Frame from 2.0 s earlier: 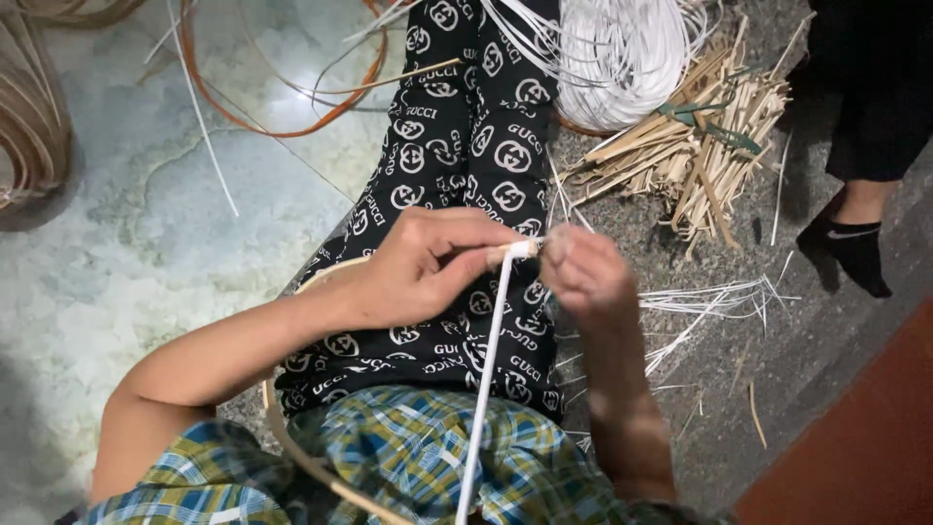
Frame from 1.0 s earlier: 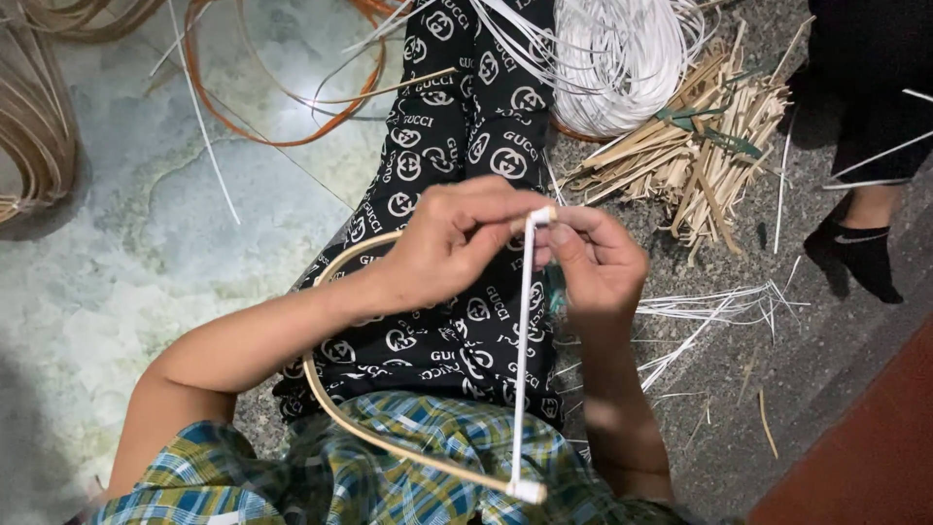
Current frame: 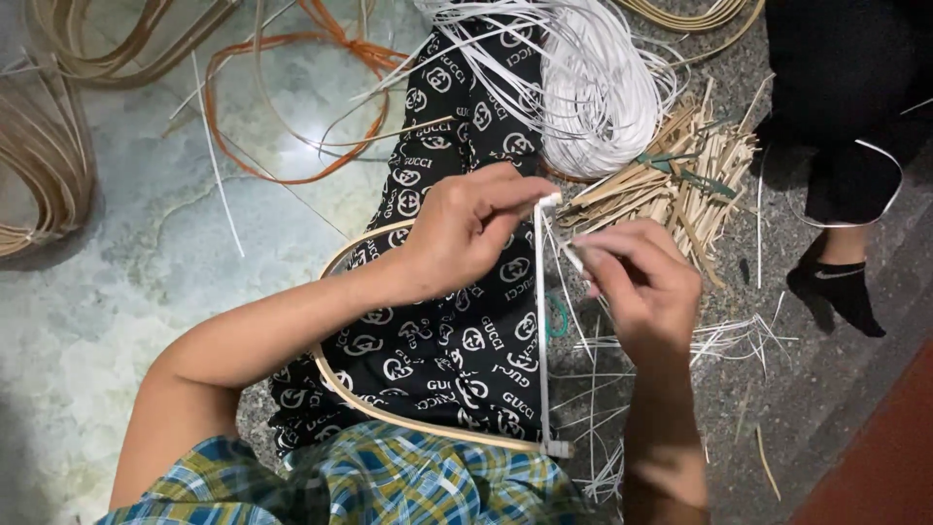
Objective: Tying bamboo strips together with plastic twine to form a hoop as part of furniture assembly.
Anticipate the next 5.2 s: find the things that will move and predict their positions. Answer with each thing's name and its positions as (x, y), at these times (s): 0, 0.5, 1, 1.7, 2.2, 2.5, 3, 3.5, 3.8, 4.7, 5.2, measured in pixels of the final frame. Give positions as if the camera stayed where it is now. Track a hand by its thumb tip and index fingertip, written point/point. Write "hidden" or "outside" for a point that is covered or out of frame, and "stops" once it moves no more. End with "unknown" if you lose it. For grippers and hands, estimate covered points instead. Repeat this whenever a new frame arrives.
bamboo hoop with white-wrapped crossbar: (386, 401) (386, 394) (379, 392) (370, 398) (354, 407) (403, 383) (362, 295) (334, 469) (323, 472) (370, 440) (384, 448)
white plastic twine strand: (573, 258) (564, 243) (559, 237) (558, 250) (546, 252) (708, 152) (547, 231) (533, 228) (593, 242) (537, 260) (520, 281)
left hand: (513, 209)/(549, 187) (508, 223)/(550, 197) (507, 234)/(549, 204) (510, 238)/(549, 218) (530, 252)/(548, 247) (521, 224)/(540, 212) (524, 240)/(548, 233) (525, 287)/(549, 278) (519, 309)/(543, 305) (522, 239)/(545, 229) (509, 253)/(555, 235)
right hand: (592, 254)/(587, 242) (580, 234)/(582, 231) (573, 239)/(573, 236) (568, 240)/(565, 238) (548, 250)/(550, 234) (641, 178)/(624, 150) (569, 259)/(558, 257) (582, 254)/(555, 250) (531, 273)/(528, 267) (565, 237)/(562, 218) (554, 252)/(571, 238)

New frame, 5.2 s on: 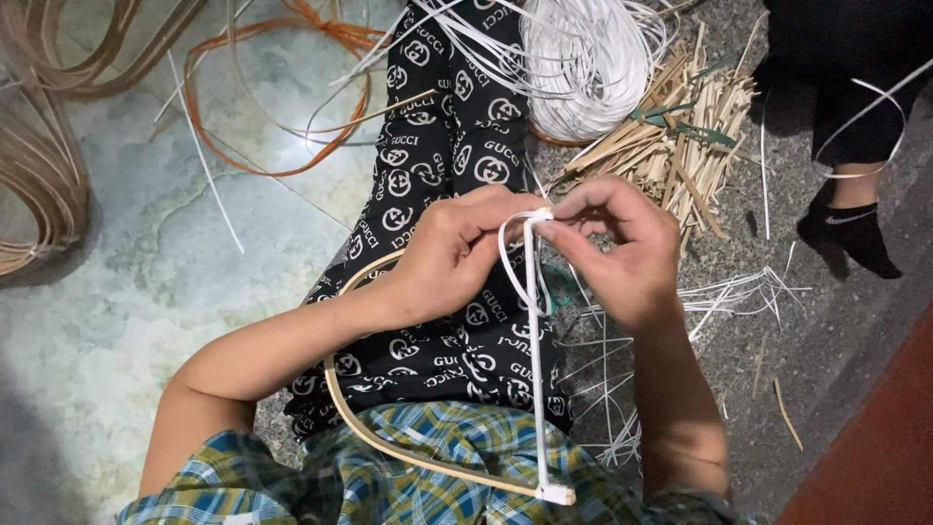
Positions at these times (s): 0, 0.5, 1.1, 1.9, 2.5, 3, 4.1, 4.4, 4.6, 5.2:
bamboo hoop with white-wrapped crossbar: (386, 437) (386, 447) (344, 449) (355, 454) outside outside outside (546, 34) (534, 54) (506, 82)
white plastic twine strand: (513, 260) (520, 253) (513, 269) (507, 219) (539, 166) (434, 183) (553, 206) (551, 215) (543, 210) (550, 219)
green-handled scissors: (558, 289) (558, 289) (558, 289) (558, 289) (558, 289) (558, 289) (558, 289) (537, 291) (557, 301) (611, 253)
left hand: (499, 231)/(544, 207) (515, 233)/(546, 215) (525, 286)/(547, 287) (514, 280)/(544, 273) (459, 62)/(490, 32) (415, 61)/(422, 72) (521, 149)/(530, 117) (518, 169)/(534, 145) (500, 182)/(518, 158) (501, 201)/(516, 186)
right hand: (545, 226)/(562, 210) (558, 234)/(569, 221) (518, 237)/(524, 240) (466, 81)/(484, 111) (686, 194)/(639, 252) (489, 246)/(473, 255) (523, 308)/(519, 291) (524, 309)/(531, 285) (541, 310)/(548, 296) (504, 307)/(490, 265)

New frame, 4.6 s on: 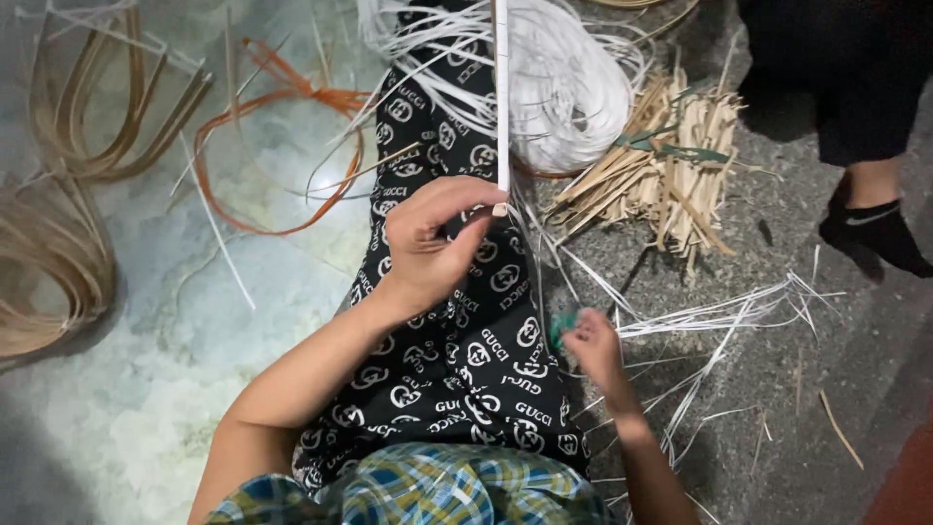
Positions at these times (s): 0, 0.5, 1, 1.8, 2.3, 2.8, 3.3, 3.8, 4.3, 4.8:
bamboo hoop with white-wrapped crossbar: (500, 95) (476, 124) (430, 122) hidden hidden hidden hidden hidden hidden hidden
green-handled scissors: (561, 328) (506, 304) (477, 306) (541, 289) (570, 299) stops
long curved bamboo strip: (292, 191) (292, 191) (292, 191) (339, 138) (313, 167) (391, 209) (391, 206) (391, 197) (391, 196) (364, 203)
left hand: (484, 217)/(496, 193) (487, 235)/(496, 221) (462, 221)/(463, 199) (402, 149)/(408, 129) (438, 218)/(473, 189) (495, 322)/(527, 302) (492, 314)/(515, 295) (495, 318)/(525, 298) (495, 315)/(523, 297) (485, 284)/(510, 264)
right hand: (562, 334)/(569, 319) (502, 339)/(490, 296) (534, 302)/(529, 298) (562, 299)/(566, 283) (580, 253)/(581, 244) (566, 193)/(575, 203) (605, 222)/(592, 219) (602, 233)/(603, 221) (583, 228)/(582, 216) (592, 237)/(596, 233)

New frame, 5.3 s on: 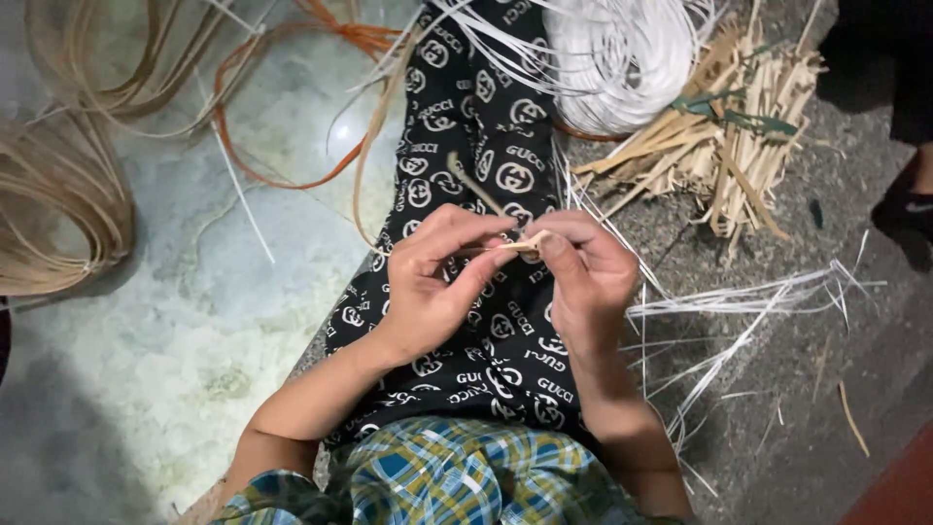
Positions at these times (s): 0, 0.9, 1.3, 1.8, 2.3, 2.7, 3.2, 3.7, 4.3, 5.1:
long curved bamboo strip: (359, 197) (360, 198) (357, 198) (364, 196) (357, 211) (315, 185) (295, 166) (235, 135) (361, 77) (320, 202)
short bamboo stick: (488, 197) (463, 172) (473, 182) (481, 163) (499, 270) (492, 243) (469, 227) (396, 176) (399, 226) (402, 283)
white plastic twine strand: hidden hidden hidden hidden hidden hidden (616, 98) (778, 305) (488, 223) (534, 242)
left hand: (498, 256)/(506, 223) (480, 275)/(504, 251) (489, 274)/(502, 244) (490, 275)/(503, 254) (499, 278)/(502, 248) (483, 256)/(491, 247) (453, 237)/(462, 226) (389, 192)/(391, 181) (371, 176)/(371, 171) (515, 317)/(520, 311)
right hand: (551, 240)/(541, 234) (534, 263)/(525, 247) (540, 255)/(529, 240) (521, 259)/(521, 248) (529, 262)/(532, 255) (540, 224)/(537, 207) (626, 76)/(624, 73) (739, 166)/(734, 152) (571, 272)/(565, 264) (550, 183)/(530, 174)

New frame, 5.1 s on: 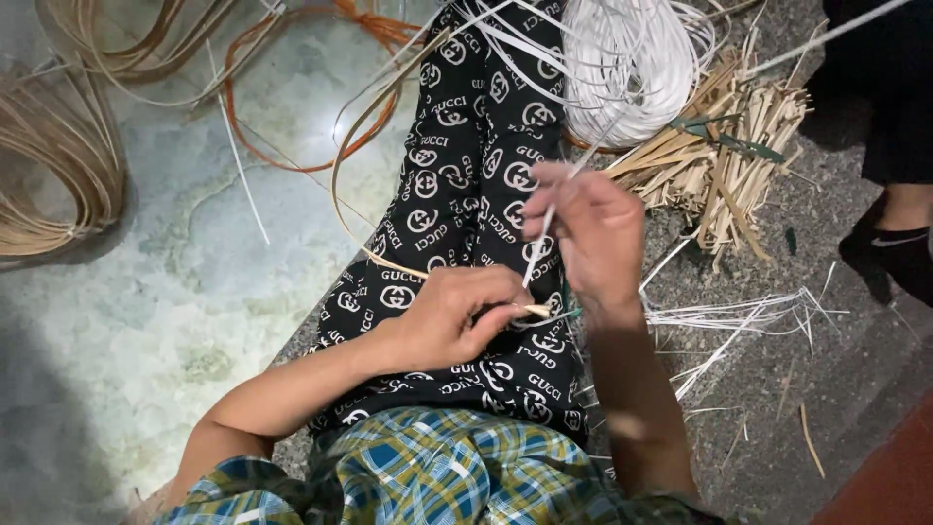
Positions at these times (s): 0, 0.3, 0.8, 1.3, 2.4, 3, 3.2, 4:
long curved bamboo strip: (335, 182) (328, 186) (361, 186) (360, 188) (359, 173) (353, 162) (332, 159) (300, 144)
short bamboo stick: (408, 271) (378, 251) (482, 238) (480, 238) (406, 231) (425, 232) (412, 230) (390, 223)
white plastic twine strand: (542, 241) (550, 258) (539, 237) (538, 245) (545, 254) (550, 272) (539, 271) (563, 244)
left hand: (517, 312)/(523, 307) (494, 262)/(503, 252) (503, 249)/(517, 223) (502, 246)/(514, 229) (523, 269)/(521, 261) (538, 251)/(552, 235) (524, 260)/(546, 245) (528, 289)/(539, 273)
right hand: (563, 185)/(543, 175) (598, 199)/(583, 187) (547, 238)/(550, 224) (537, 247)/(538, 239) (558, 243)/(563, 240) (523, 310)/(535, 312) (523, 313)/(525, 291) (578, 220)/(571, 236)

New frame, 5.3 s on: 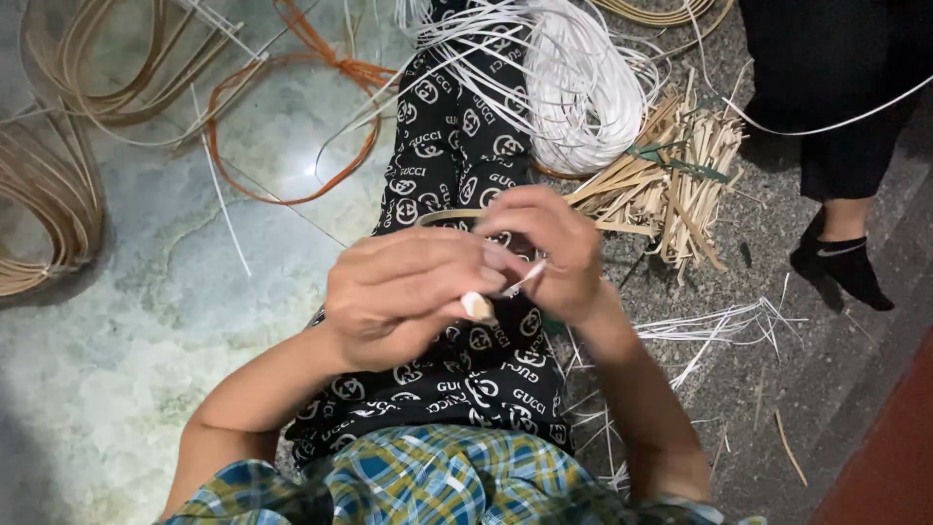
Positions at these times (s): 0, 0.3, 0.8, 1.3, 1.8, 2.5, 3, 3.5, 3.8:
long curved bamboo strip: (445, 216) (452, 221) (489, 164) (437, 49) (480, 124) (480, 118) (491, 103) (489, 109) (485, 108)
short bamboo stick: (488, 309) (562, 299) (680, 335) (526, 78) (547, 107) (544, 108) (661, 180) (576, 181) (625, 141)
white plastic twine strand: (525, 277) (580, 301) (684, 290) (537, 202) (475, 217) (490, 237) (488, 212) (514, 183) (483, 225)
left hand: (486, 304)/(494, 278) (476, 321)/(493, 292) (463, 326)/(499, 304) (352, 123)/(361, 118) (440, 216)/(450, 197) (466, 227)/(474, 203) (480, 244)/(479, 213) (463, 235)/(470, 216) (469, 243)/(475, 222)
right hand: (483, 252)/(488, 225) (600, 301)/(619, 274) (833, 270)/(817, 266) unknown

